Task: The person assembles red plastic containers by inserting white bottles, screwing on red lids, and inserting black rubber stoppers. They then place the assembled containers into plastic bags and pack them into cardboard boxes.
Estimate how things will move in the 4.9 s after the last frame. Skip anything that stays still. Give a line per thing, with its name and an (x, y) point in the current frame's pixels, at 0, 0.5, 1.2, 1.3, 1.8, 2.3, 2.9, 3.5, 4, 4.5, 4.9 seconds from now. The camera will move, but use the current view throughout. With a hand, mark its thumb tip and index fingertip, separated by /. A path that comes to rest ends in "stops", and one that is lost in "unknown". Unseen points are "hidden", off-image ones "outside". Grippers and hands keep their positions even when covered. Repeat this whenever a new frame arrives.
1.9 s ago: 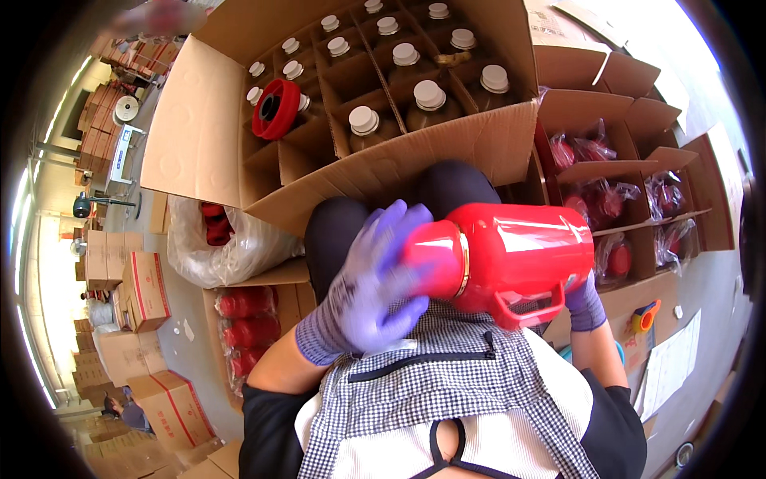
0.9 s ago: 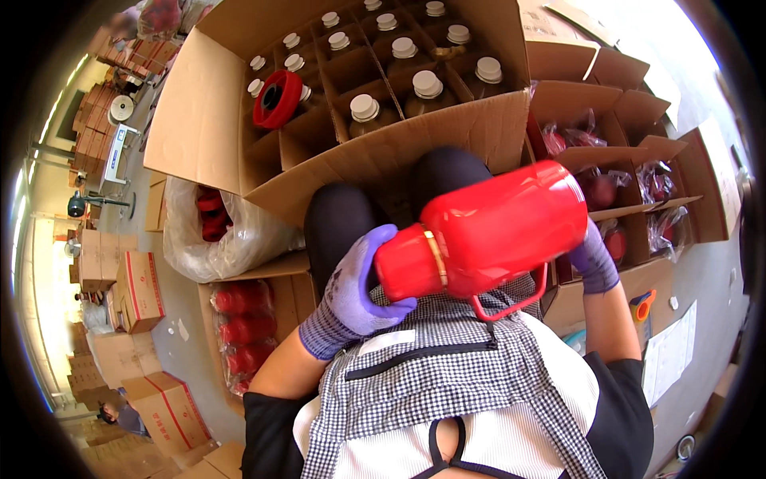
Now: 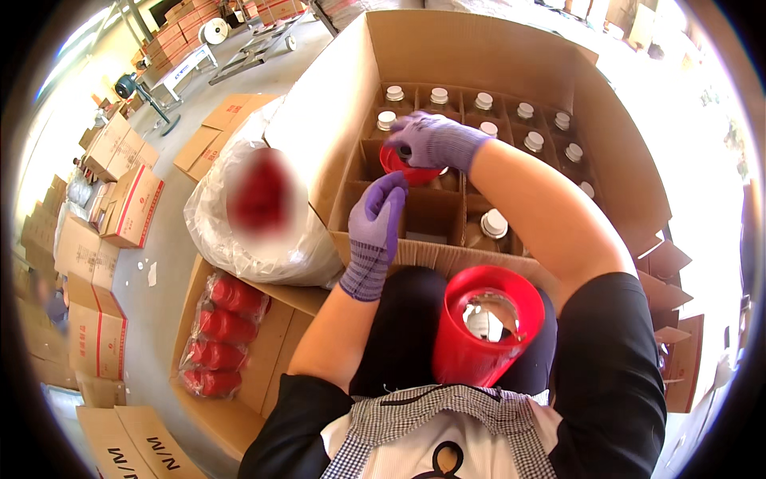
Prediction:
red thermos jug with handle: (483, 326) (483, 326) (483, 326) (483, 326) (483, 326) (483, 326) (486, 368) (495, 369) (470, 365) (465, 337) (504, 379)
red screw-on base lid with black stopper: (409, 162) (438, 175) (490, 190) (473, 183) (485, 198) (491, 206) (518, 302) (511, 304) (510, 329) (500, 308) (564, 394)
left hand: (394, 190)/(397, 174) (442, 209)/(415, 160) (489, 242)/(457, 172) (484, 239)/(459, 172) (487, 244)/(475, 188) (489, 252)/(469, 189) (470, 384)/(509, 315) (523, 408)/(545, 309) (453, 357)/(450, 263) (419, 277)/(461, 257) (503, 327)/(505, 323)
right hand: (413, 155)/(396, 140) (435, 156)/(427, 154) (489, 209)/(486, 182) (490, 209)/(494, 190) (488, 232)/(509, 177) (490, 233)/(506, 169) (586, 245)/(555, 248) (528, 270)/(503, 272) (560, 334)/(546, 284) (572, 380)/(530, 298) (556, 446)/(529, 342)

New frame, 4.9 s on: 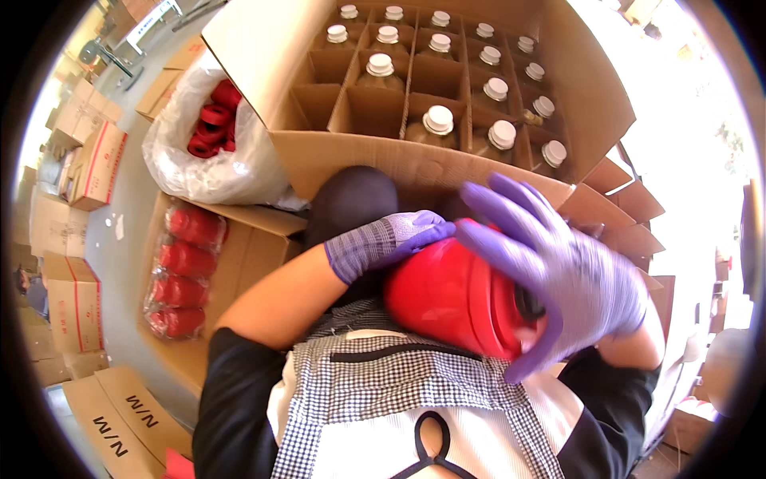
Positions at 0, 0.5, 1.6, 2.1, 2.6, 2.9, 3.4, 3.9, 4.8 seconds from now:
red thermos jug with handle: (455, 293) (489, 319) (440, 308) (433, 278) (445, 324) (469, 272) (443, 326) (457, 284) (452, 264)
red screw-on base lid with black stopper: (517, 299) (555, 341) (507, 323) (505, 284) (515, 343) (552, 288) (498, 352) (528, 304) (515, 282)
two-pronged metal wrench: (531, 117) (531, 117) (531, 117) (538, 126) (569, 219) (580, 289) (555, 375) (577, 319) (564, 297)
left hand: (451, 231)/(456, 231) (446, 278)/(442, 269) (397, 254)/(399, 259) (404, 214)/(417, 220) (455, 254)/(452, 263) (409, 227)/(401, 222) (408, 239)/(415, 236) (397, 234)/(389, 235) (383, 226)/(384, 218)
right hand: (511, 370)/(463, 218) (576, 364)/(583, 274) (495, 367)/(517, 270) (539, 140)/(537, 120) (557, 361)/(556, 355) (550, 290)/(551, 294) (549, 378)/(543, 372) (544, 326)/(546, 316) (562, 278)/(540, 284)

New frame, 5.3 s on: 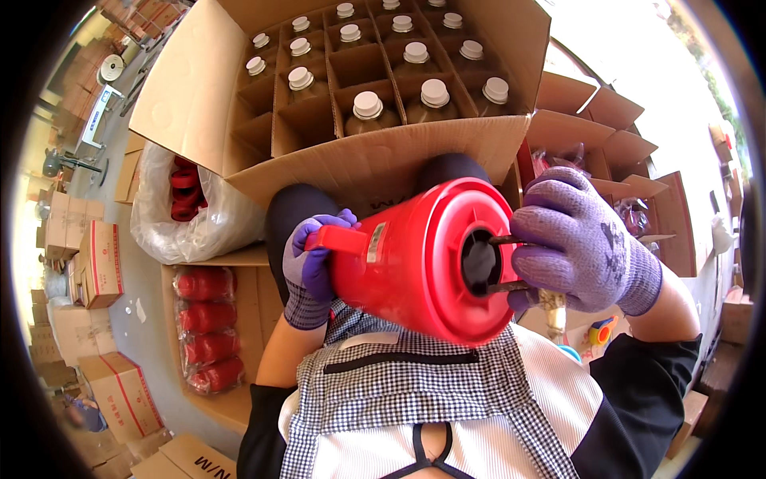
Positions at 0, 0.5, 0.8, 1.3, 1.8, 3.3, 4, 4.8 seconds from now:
red thermos jug with handle: (405, 261) (431, 236) (391, 186) (390, 223) (375, 211) (385, 244) (371, 215) (423, 244)
red screw-on base lid with black stopper: (472, 262) (510, 228) (402, 119) (433, 161) (433, 161) (433, 161) (355, 126) (480, 245)
two-pronged metal wrench: (545, 275) (539, 210) (474, 64) hidden hidden (453, 67) stops
clear plastic bag: (203, 284) (203, 284) (203, 284) (203, 284) (205, 284) (290, 162) (361, 200) (422, 251)
red plastic jug shell: (203, 284) (203, 284) (203, 284) (203, 284) (215, 282) (245, 286) (245, 286) hidden
left hand: (326, 243)/(336, 235) (356, 234)/(351, 240) (365, 249)/(360, 253) (279, 275)/(281, 270) (184, 290)/(184, 296) (301, 241)/(310, 229) (342, 329)/(336, 324) (339, 285)/(305, 249)
right hand: (522, 288)/(517, 263) (509, 217)/(512, 219) (467, 74)/(471, 64) (451, 88)/(425, 60) (369, 180)/(344, 167) (418, 158)/(407, 145) (459, 326)/(453, 317) (466, 350)/(448, 328)

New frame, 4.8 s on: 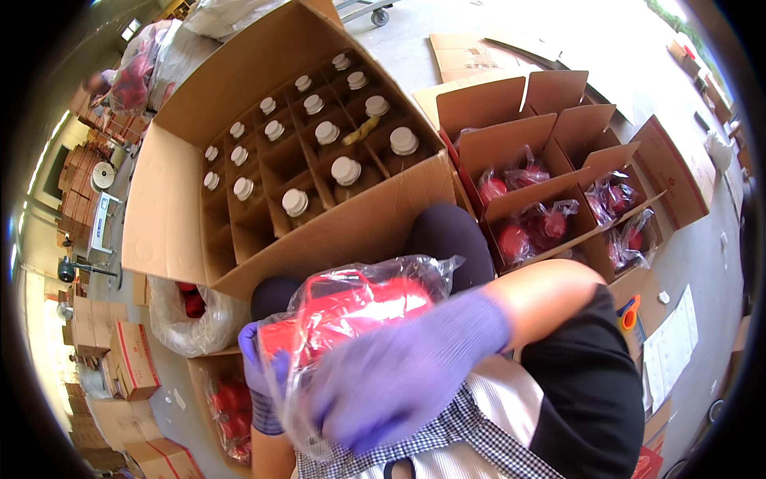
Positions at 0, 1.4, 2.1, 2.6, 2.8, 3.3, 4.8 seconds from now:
red thermos jug with handle: (353, 317) (511, 107) (509, 108) (506, 113) (567, 152) (526, 117) (510, 127)
clear plastic bag: (353, 323) (530, 102) (514, 96) (506, 103) (511, 101) (522, 98) (500, 115)
left hand: (306, 358)/(276, 332) (524, 78)/(500, 57) (530, 84)/(505, 58) (513, 95)/(495, 75) (471, 101)/(470, 71) (507, 218)/(504, 169) (508, 211)/(503, 181)
right hand: (364, 412)/(349, 393) (518, 233)/(519, 188) (517, 97)/(513, 62) (514, 112)/(517, 97) (529, 105)/(531, 91) (542, 96)/(537, 72) (523, 116)/(502, 105)

